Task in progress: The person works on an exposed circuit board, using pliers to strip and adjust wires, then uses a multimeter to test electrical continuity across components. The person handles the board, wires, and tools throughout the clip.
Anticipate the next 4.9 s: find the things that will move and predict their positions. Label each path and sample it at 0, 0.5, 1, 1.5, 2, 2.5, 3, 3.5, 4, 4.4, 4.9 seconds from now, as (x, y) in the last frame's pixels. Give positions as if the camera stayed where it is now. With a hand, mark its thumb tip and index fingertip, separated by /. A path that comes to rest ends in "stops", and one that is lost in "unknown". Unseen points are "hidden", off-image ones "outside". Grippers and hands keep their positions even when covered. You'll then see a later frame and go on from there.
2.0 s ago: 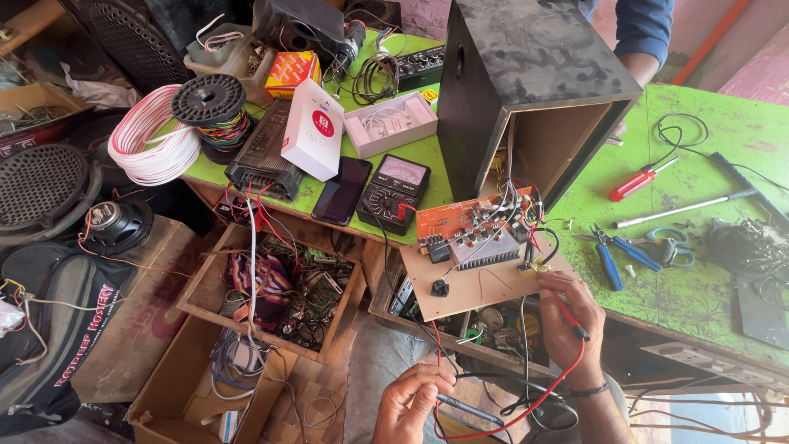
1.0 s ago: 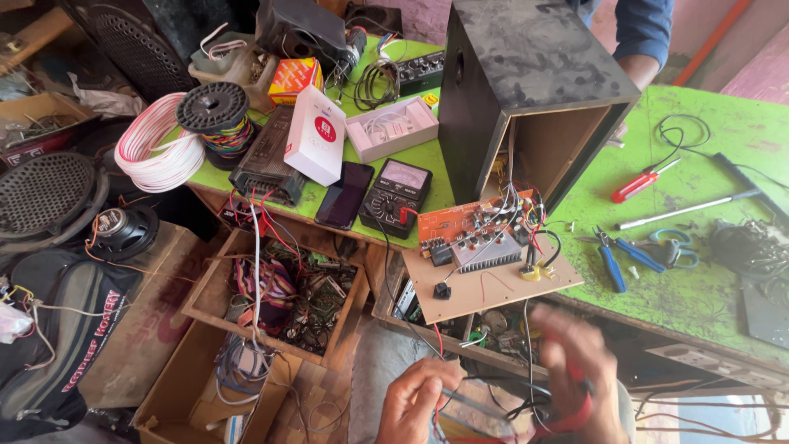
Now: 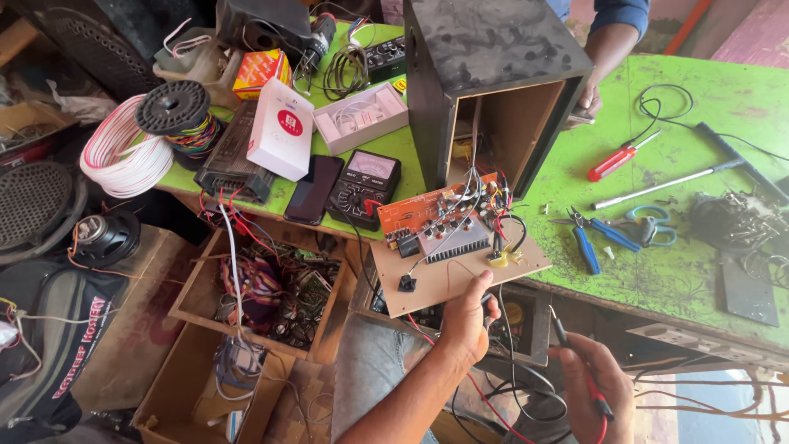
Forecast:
red multimeter probe: (587, 377) (535, 366) (554, 313) (541, 301) (543, 297) (546, 299) (560, 320) (526, 350) (544, 364) (516, 357) (519, 349)
black multimeter probe: (571, 352) (511, 340) (455, 299) (467, 274) (468, 277) (466, 278) (464, 288) (454, 359) (507, 363) (493, 356) (490, 348)
left hand: (486, 273)/(490, 278) (500, 350)/(512, 305) (473, 281)/(476, 266) (472, 276)/(477, 258) (474, 277)/(480, 259) (473, 277)/(481, 261) (472, 291)/(480, 268) (461, 367)/(459, 322) (245, 206)/(248, 205) (333, 176)/(319, 172) (331, 174)/(325, 169)
right hand: (565, 352)/(565, 337) (515, 336)/(524, 332) (527, 289)/(531, 281) (510, 278)/(514, 267) (512, 278)/(511, 267) (513, 276)/(512, 267) (523, 287)/(519, 274) (499, 322)/(486, 306) (522, 342)/(507, 323) (501, 336)/(486, 324) (502, 332)/(488, 320)

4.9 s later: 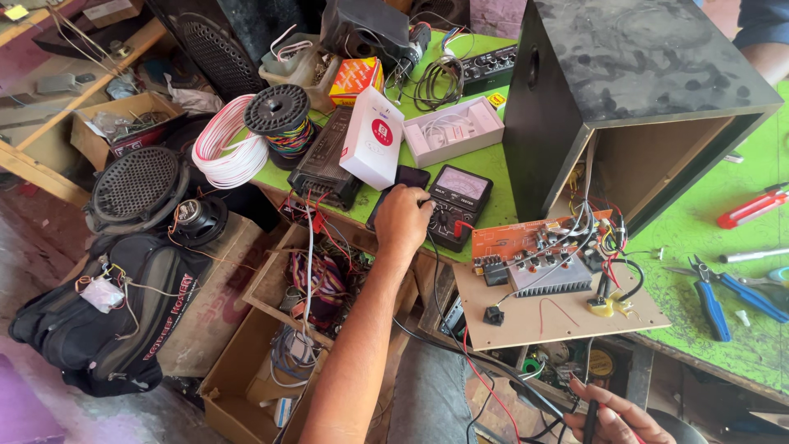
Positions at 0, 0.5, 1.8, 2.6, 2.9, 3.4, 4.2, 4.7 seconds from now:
red multimeter probe: (629, 429) (634, 429) outside outside outside outside outside outside
black multimeter probe: (590, 419) (595, 420) outside outside outside outside outside outside
black power cord with plug: hidden hidden hidden (500, 443) (509, 443) (483, 443) (482, 435) outside
left hand: (435, 201)/(428, 195) (436, 201)/(428, 195) outside outside/(513, 443) outside outside (503, 442)/(501, 442) outside
right hand: (607, 405)/(589, 384) (612, 407)/(593, 385) outside outside outside outside outside outside

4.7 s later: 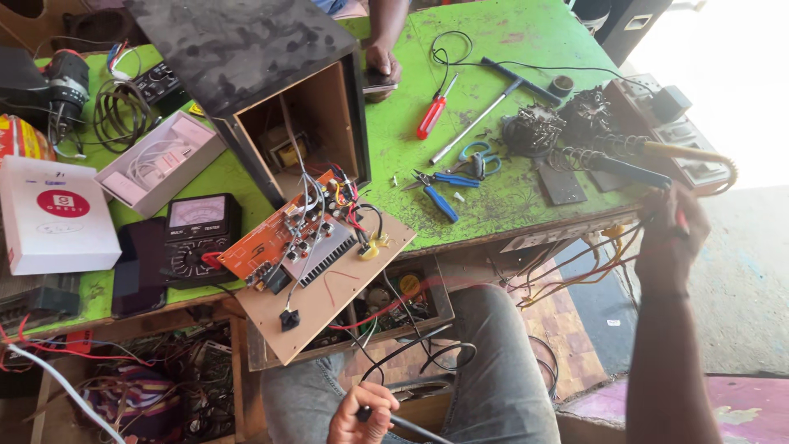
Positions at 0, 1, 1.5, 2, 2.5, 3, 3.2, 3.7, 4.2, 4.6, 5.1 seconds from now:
red multimeter probe: (679, 217) hidden hidden (757, 212) (674, 210) (547, 272) (499, 296) (400, 284) (392, 285) stops
black multimeter probe: (411, 427) (420, 412) (410, 413) (394, 399) (406, 400) (410, 398) (411, 406) (381, 439) stops
yellow-handled soldering iron: (653, 147) hidden hidden (735, 162) (660, 154) hidden hidden hidden hidden hidden hidden
black power cord with plug: (365, 413) (375, 398) (364, 403) (363, 393) (361, 393) (368, 388) (371, 399) (338, 434) stops
left hand: (386, 401)/(384, 400) (397, 393)/(393, 393) (386, 392)/(384, 396) (393, 375)/(388, 372) (386, 374)/(383, 374) (388, 381)/(385, 383) (393, 390)/(389, 394) (359, 421)/(359, 422) (356, 421)/(356, 422) stops

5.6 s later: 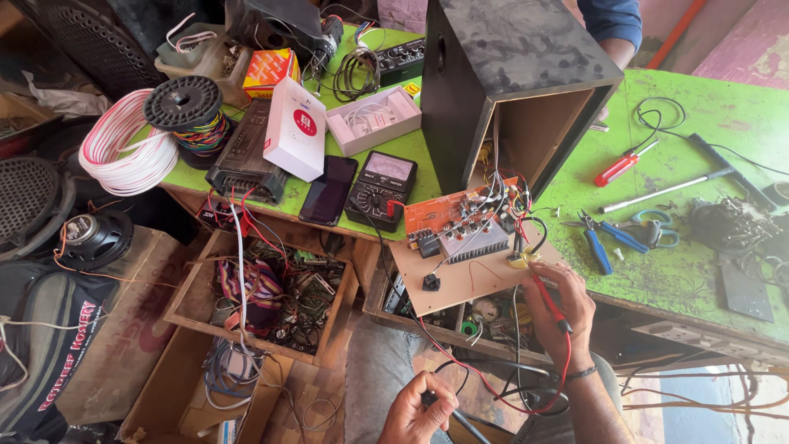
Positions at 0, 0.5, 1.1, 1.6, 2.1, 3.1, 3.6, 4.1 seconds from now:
red multimeter probe: (550, 303) (553, 305) (557, 304) (557, 305) (553, 304) (554, 306) (489, 408) (502, 424)
black multimeter probe: (467, 424) (466, 425) (470, 402) (476, 399) (476, 398) (475, 403) (475, 387) (474, 390)
black power cord with plug: (429, 397) (427, 398) (425, 375) (431, 371) (430, 371) (428, 374) (437, 363) (447, 363)
left hand: (452, 401)/(446, 402) (451, 401)/(445, 403) (449, 376)/(445, 380) (453, 369)/(450, 372) (453, 369)/(449, 373) (452, 372)/(448, 377) (458, 361)/(455, 363) (453, 364)/(466, 368)
right hand: (527, 282)/(537, 268) (527, 281)/(535, 273) (529, 281)/(536, 274) (528, 281)/(536, 272) (526, 282)/(533, 273) (526, 282)/(533, 272) (472, 405)/(476, 370) (476, 408)/(478, 386)

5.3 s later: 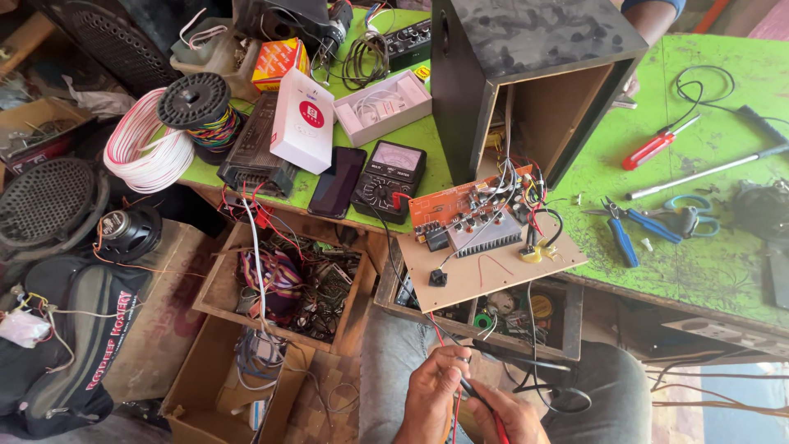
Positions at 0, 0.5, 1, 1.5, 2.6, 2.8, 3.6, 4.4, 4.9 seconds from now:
red multimeter probe: (498, 424) (619, 384) (555, 302) (547, 288) (553, 283) (573, 300) (548, 305) (548, 296) (543, 297)
black multimeter probe: (475, 393) (482, 405) (468, 396) (464, 386) (460, 383) (462, 389) (467, 391) (465, 390) (459, 395)
black power cord with plug: (444, 371) (447, 372) (432, 367) (427, 363) (426, 363) (425, 363) (429, 362) (427, 363) (420, 368)
left hand: (458, 372)/(465, 372) (459, 372)/(465, 373) (441, 367)/(446, 364) (438, 360)/(444, 359) (438, 359)/(444, 359) (437, 362)/(443, 362) (440, 363)/(447, 361) (437, 363)/(444, 362) (430, 369)/(436, 368)
right hand: (474, 405)/(474, 376) (587, 336)/(584, 330) (536, 266)/(556, 259) (531, 247)/(542, 248) (531, 243)/(545, 244) (542, 252)/(558, 256) (529, 273)/(543, 270) (523, 269)/(531, 265) (524, 269)/(533, 267)

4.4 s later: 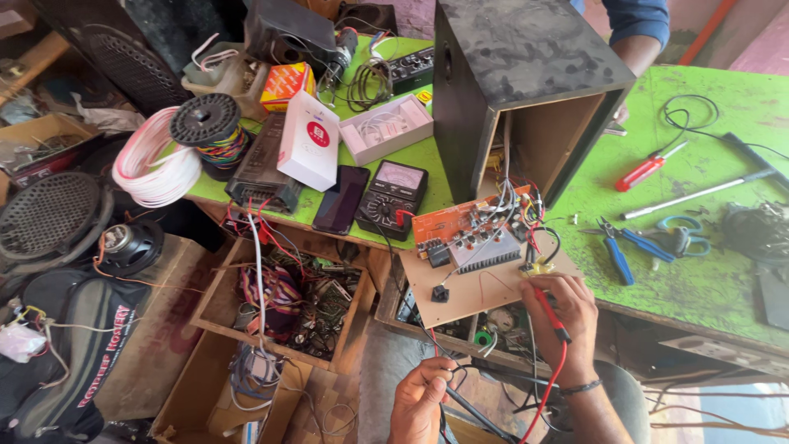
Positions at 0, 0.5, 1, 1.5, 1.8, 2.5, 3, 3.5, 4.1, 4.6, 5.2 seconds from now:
red multimeter probe: (550, 313) (545, 315) (514, 433) (539, 417) (552, 410) (556, 287) (588, 310) (569, 314) stops
black multimeter probe: (469, 408) (462, 414) (482, 407) (510, 378) (523, 364) (497, 258) (496, 246) (487, 247) (489, 249) (488, 249) (495, 249)
black power cord with plug: (430, 381) (423, 386) (445, 378) (323, 343) hidden hidden hidden hidden hidden hidden hidden
left hand: (440, 381)/(447, 380) (433, 387)/(440, 386) (462, 385)/(468, 386) (334, 344)/(313, 334) (471, 386)/(465, 352) (506, 245)/(524, 241) (525, 245)/(536, 247) (517, 249)/(525, 247) (516, 253)/(523, 250) (512, 253)/(519, 251) (526, 251)/(534, 250)
right hand: (525, 287)/(533, 283) (526, 287)/(534, 285) (487, 421)/(492, 391) (738, 370)/(739, 360) (530, 379)/(531, 360) (542, 257)/(547, 248) (561, 291)/(570, 278) (545, 299)/(552, 277) stops

